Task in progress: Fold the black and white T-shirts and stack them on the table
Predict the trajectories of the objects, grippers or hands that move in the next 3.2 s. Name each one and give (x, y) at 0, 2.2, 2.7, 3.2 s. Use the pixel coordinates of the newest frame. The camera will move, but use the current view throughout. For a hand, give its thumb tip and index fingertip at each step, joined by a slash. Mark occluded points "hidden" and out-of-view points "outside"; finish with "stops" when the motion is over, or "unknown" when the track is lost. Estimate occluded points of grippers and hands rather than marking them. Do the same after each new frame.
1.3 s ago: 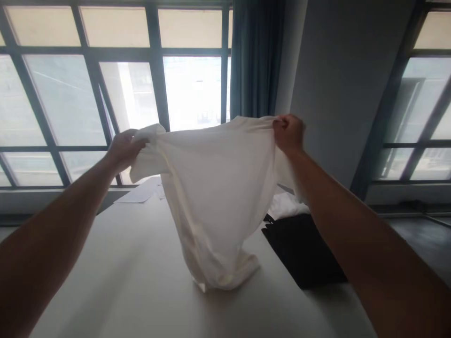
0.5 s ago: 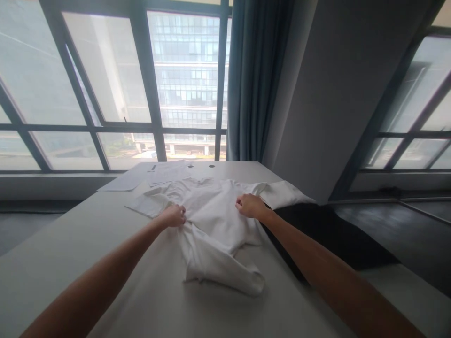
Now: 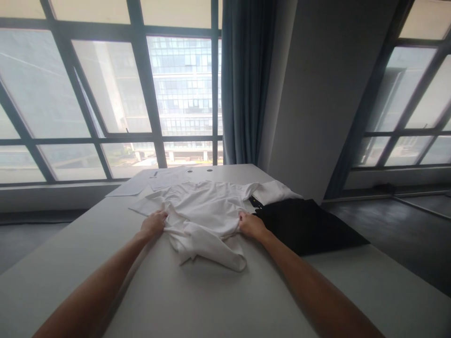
white T-shirt: (204, 216) (193, 215) (192, 226) (201, 245)
left hand: (160, 221)/(167, 217) (156, 224)/(159, 233) (136, 223)/(137, 236) (170, 245)/(171, 231)
right hand: (243, 221)/(240, 221) (236, 229)/(228, 226) (251, 213)/(246, 216) (237, 236)/(236, 222)

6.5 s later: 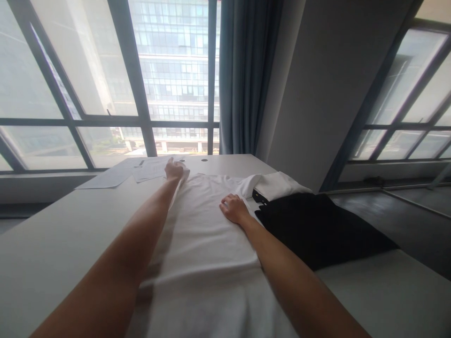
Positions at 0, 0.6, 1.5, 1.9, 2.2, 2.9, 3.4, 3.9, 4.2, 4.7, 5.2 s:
white T-shirt: (208, 235) (196, 239) (188, 236) (189, 240) (186, 238) (179, 242) (182, 245) (192, 238) (201, 234) (199, 235) (179, 238)
left hand: (188, 165)/(177, 159) (166, 212)/(168, 206) (157, 226)/(165, 220) (157, 224)/(161, 215) (158, 225)/(161, 219) (156, 221)/(159, 223) stops
right hand: (221, 204)/(222, 204) (221, 204)/(222, 203) (204, 191)/(204, 193) (204, 199)/(205, 195) (181, 189)/(183, 189) (170, 182)/(173, 183) (147, 197)/(156, 190) (184, 186)/(189, 183) (242, 179)/(251, 176) (240, 171)/(243, 173) unknown

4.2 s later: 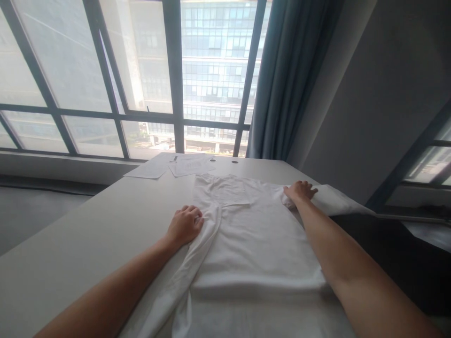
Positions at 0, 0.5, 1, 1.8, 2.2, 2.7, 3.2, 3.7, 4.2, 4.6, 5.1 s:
white T-shirt: (241, 239) (239, 240) (226, 240) (225, 242) (227, 244) (227, 246) (225, 246) stops
right hand: (284, 187)/(294, 185) (284, 178)/(286, 181) unknown

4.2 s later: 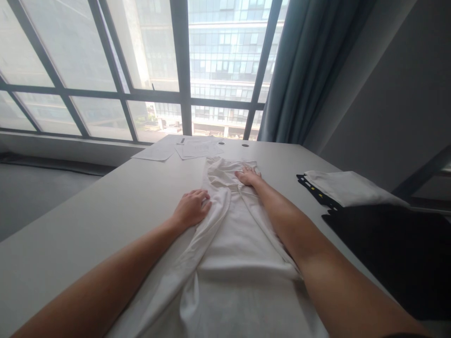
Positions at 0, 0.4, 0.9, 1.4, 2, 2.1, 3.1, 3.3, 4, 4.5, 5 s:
white T-shirt: (233, 230) (232, 230) (231, 231) (234, 229) (233, 216) (233, 217) (241, 202) (242, 199) (252, 206) (265, 217) (261, 207)
left hand: (210, 203)/(211, 200) (211, 205)/(212, 200) (211, 205)/(213, 200) (211, 204)/(212, 200) (214, 208)/(216, 203) (214, 208)/(216, 203) (218, 212)/(219, 208) (217, 215)/(215, 212) (195, 246)/(195, 231) (235, 229)/(231, 227) (260, 262)/(250, 259)
right hand: (235, 172)/(243, 169) (229, 168)/(229, 164) (220, 159)/(221, 159) (224, 178)/(230, 172) (229, 169)/(233, 170) (226, 175)/(231, 175) (243, 178)/(242, 175) (257, 187)/(261, 183) (310, 228)/(316, 221) (314, 218)/(305, 208) (276, 254)/(269, 237)

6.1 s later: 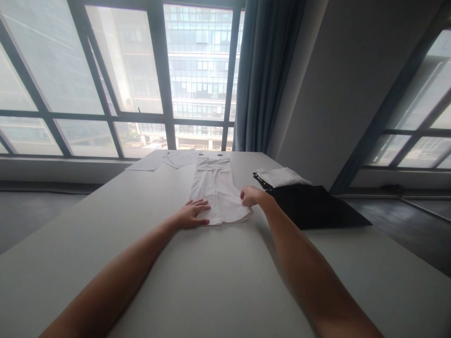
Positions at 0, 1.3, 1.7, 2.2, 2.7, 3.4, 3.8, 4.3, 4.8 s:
left hand: (209, 223)/(212, 208) (209, 220)/(209, 223) (214, 218)/(212, 220) (213, 224)/(213, 210) stops
right hand: (244, 207)/(240, 203) (231, 201)/(233, 201) (223, 202)/(224, 194) (224, 200)/(229, 192) (229, 199)/(237, 192) (239, 196)/(240, 191) (242, 196)/(241, 195) (244, 194)/(244, 195) (226, 199)/(228, 196)

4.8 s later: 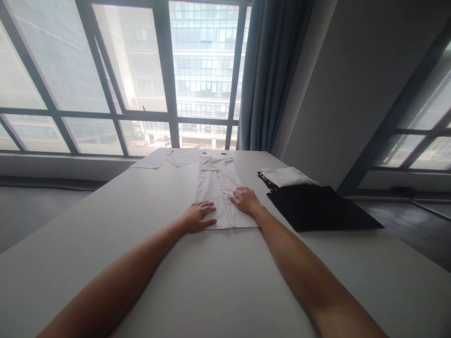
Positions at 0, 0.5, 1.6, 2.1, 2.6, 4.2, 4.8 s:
white T-shirt: (221, 190) (221, 190) (221, 190) (221, 190) (220, 191) (225, 192) (228, 202)
left hand: (216, 222)/(217, 209) (216, 222)/(217, 209) (197, 217)/(201, 221) (212, 211)/(212, 203) (205, 239)/(213, 212) (208, 212)/(202, 217) (204, 177)/(202, 181)
right hand: (231, 198)/(233, 195) (227, 212)/(233, 212) (229, 210)/(231, 211) (233, 194)/(234, 186) (234, 200)/(236, 193) (253, 205)/(254, 210) (247, 176)/(246, 181)

